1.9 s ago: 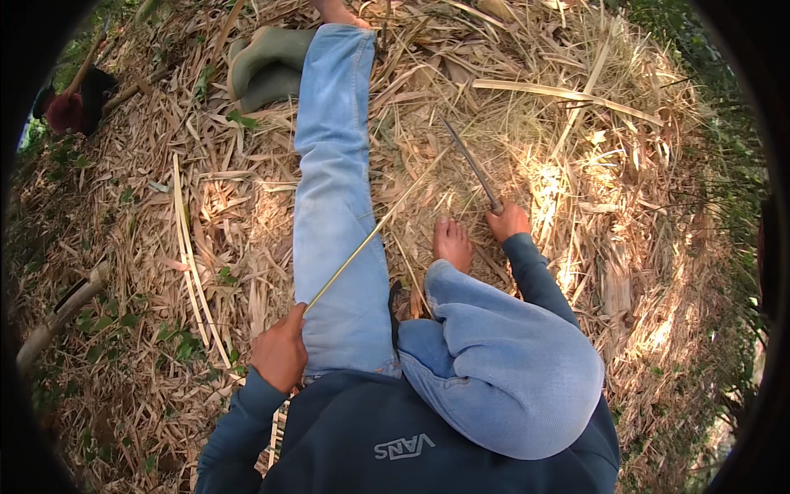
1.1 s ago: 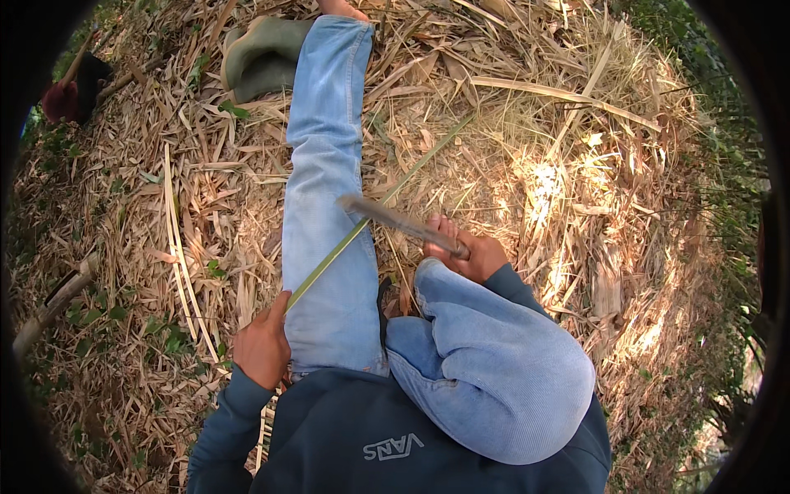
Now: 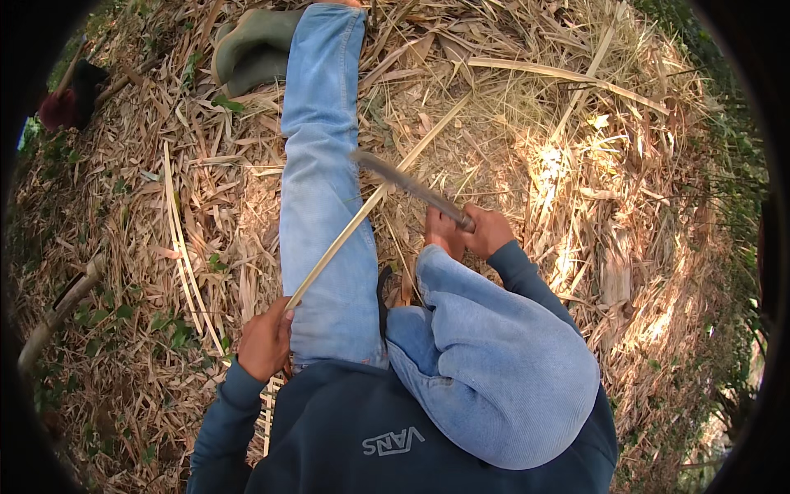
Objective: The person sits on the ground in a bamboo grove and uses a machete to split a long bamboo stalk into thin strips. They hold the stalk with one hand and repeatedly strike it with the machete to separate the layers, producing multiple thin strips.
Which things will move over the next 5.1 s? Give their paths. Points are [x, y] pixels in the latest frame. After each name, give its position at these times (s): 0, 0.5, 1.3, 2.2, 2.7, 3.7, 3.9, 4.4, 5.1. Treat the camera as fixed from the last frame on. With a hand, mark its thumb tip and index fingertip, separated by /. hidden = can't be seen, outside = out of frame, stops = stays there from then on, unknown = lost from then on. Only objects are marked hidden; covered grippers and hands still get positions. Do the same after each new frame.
machete: [415, 189] [460, 145] [457, 146] [491, 136] [461, 152] [413, 194] [421, 193] [437, 162] [491, 148]
long thin bamboo strip: [372, 203] [376, 208] [363, 216] [356, 215] [359, 216] [365, 214] [366, 214] [358, 214] [351, 221]
left hand: [288, 313]/[292, 302] [294, 320]/[300, 322] [278, 331]/[281, 345] [266, 321]/[267, 349] [271, 325]/[270, 340] [284, 320]/[282, 337] [283, 320]/[282, 336] [273, 321]/[271, 338] [257, 324]/[253, 343]
right hand: [465, 222]/[469, 213] [481, 191]/[487, 184] [485, 195]/[490, 190] [499, 185]/[507, 183] [478, 204]/[486, 197] [453, 234]/[458, 226] [465, 230]/[471, 223] [481, 203]/[489, 197] [500, 189]/[511, 188]

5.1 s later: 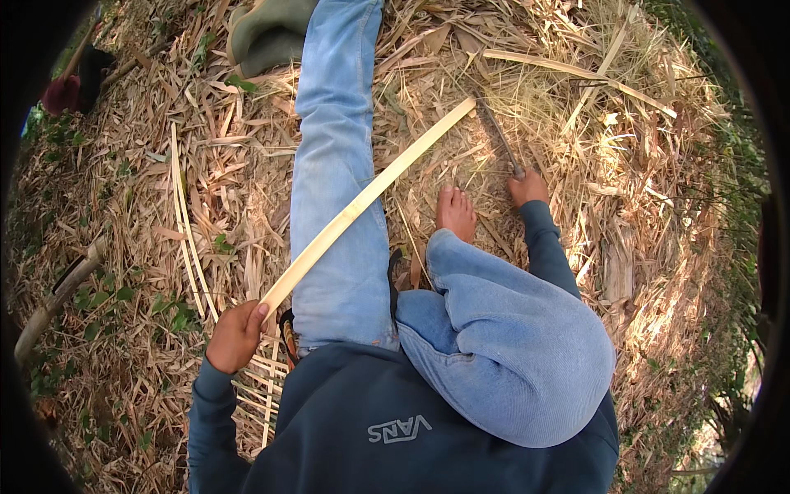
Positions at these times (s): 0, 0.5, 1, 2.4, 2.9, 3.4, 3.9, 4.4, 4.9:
machete: [500, 138] [506, 156] [506, 156] [499, 154] [434, 187] [425, 199] [442, 156] [465, 147] [439, 162]
long thin bamboo strip: [362, 203] [299, 234] [433, 45] [432, 138] [433, 147] [417, 159] [404, 170] [382, 196] [367, 204]
left hand: [263, 305]/[258, 325] [193, 306]/[179, 314] [99, 195]/[93, 186] [389, 215]/[404, 222] [399, 215]/[408, 231] [377, 241]/[382, 257] [348, 270]/[353, 286] [312, 309]/[315, 325] [296, 321]/[299, 336]
right hand: [508, 178]/[518, 178] [444, 183]/[450, 152] [543, 185]/[541, 189] [495, 203]/[506, 198] [471, 237]/[483, 228] [484, 218]/[492, 207] [483, 210]/[491, 202] [495, 193]/[502, 188] [480, 209]/[486, 200]

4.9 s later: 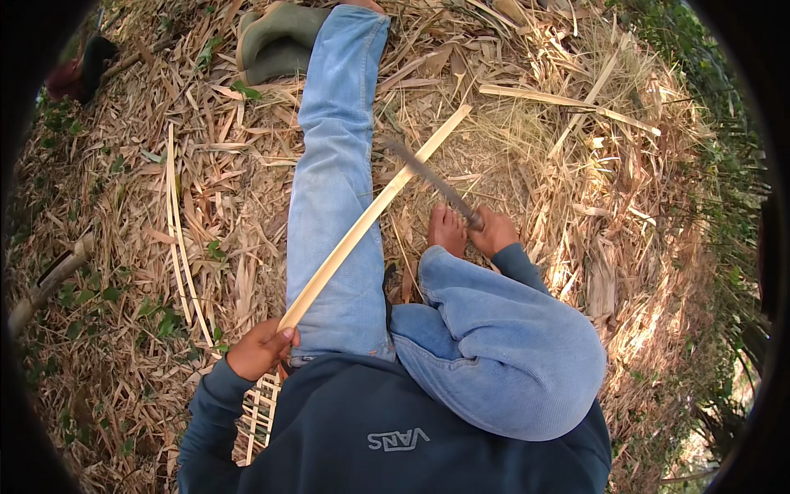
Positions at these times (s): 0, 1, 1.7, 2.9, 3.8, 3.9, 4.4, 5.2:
machete: [436, 182] [467, 147] [419, 222] [461, 179] [433, 205] [414, 242] [427, 210] [466, 159]
left hand: [292, 329]/[294, 344] [287, 326]/[288, 342] [292, 312]/[296, 331] [291, 310]/[290, 335] [294, 317]/[288, 340] [293, 318]/[288, 340] [294, 314]/[290, 337] [288, 318]/[283, 340]
right hand: [472, 228]/[478, 220] [490, 185]/[497, 187] [468, 247]/[476, 241] [478, 233]/[483, 229] [469, 258]/[474, 251] [469, 264]/[474, 256] [468, 254]/[476, 247] [493, 205]/[497, 200]

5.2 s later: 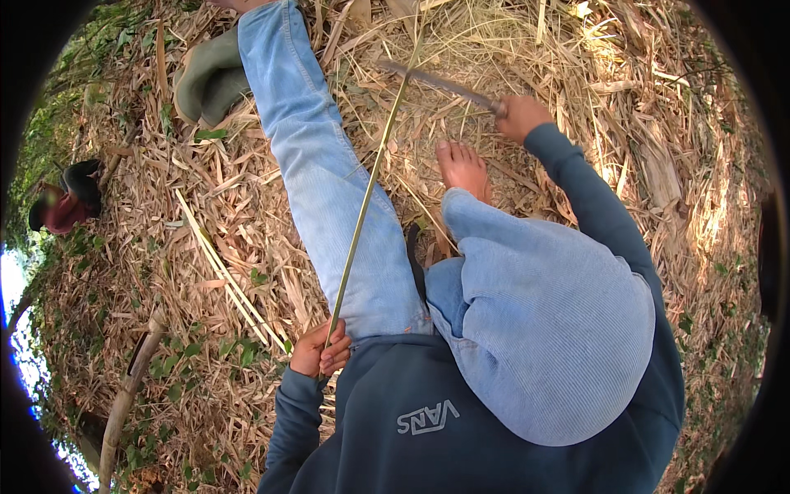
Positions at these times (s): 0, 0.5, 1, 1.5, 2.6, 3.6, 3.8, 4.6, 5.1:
machete: [444, 85] [445, 78] [432, 154] [461, 73] [466, 74] [436, 116] [462, 66] [433, 102] [460, 72]
long thin bamboo strip: [369, 191] [366, 192] [373, 187] [368, 199] [355, 209] [358, 200] [356, 201] [351, 204] [351, 209]
left hand: [330, 318]/[330, 340] [314, 311]/[332, 340] [333, 314]/[341, 339] [337, 314]/[342, 340] [320, 344]/[325, 364] [322, 337]/[334, 355] [320, 338]/[327, 351] [318, 333]/[308, 339] [318, 338]/[316, 345]
right hand: [498, 119]/[502, 112] [492, 113]/[500, 114] [504, 167]/[509, 160] [501, 118]/[507, 110] [498, 117]/[508, 112] [496, 129]/[500, 121] [503, 104]/[510, 103] [491, 127]/[496, 118] [497, 111]/[509, 110]

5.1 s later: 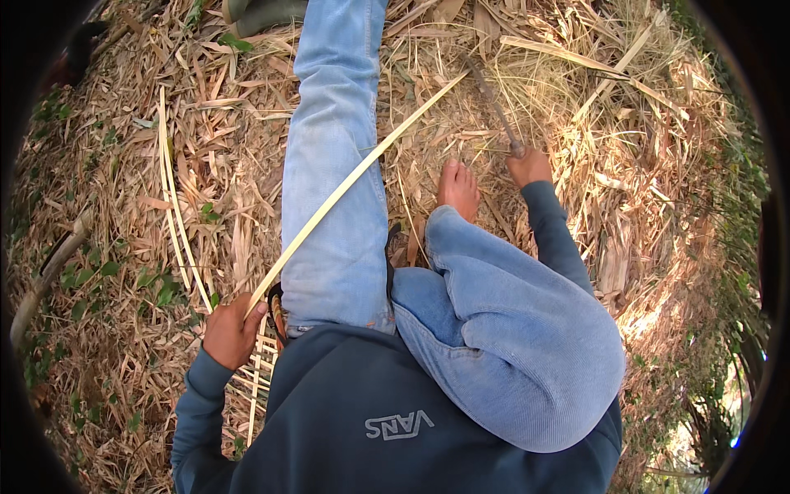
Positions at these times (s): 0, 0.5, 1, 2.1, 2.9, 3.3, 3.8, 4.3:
machete: [496, 107] [452, 143] [479, 106] [487, 110] [450, 120] [491, 103] [495, 114] [500, 141]
long thin bamboo strip: [347, 183] [353, 179] [348, 177] [345, 180] [345, 174] [335, 176] [323, 182] [237, 177]
left hand: [265, 304]/[257, 310] [265, 306]/[270, 320] [261, 304]/[264, 316] [260, 301]/[253, 308] [251, 293]/[250, 307] [244, 294]/[243, 309] [232, 292]/[225, 298] [159, 276]/[151, 270]
right hand: [511, 157]/[519, 160] [500, 178]/[506, 175] [505, 157]/[511, 158] [502, 161]/[511, 156] [486, 170]/[494, 162] [503, 156]/[512, 154] [498, 167]/[513, 165] [550, 126]/[553, 112]

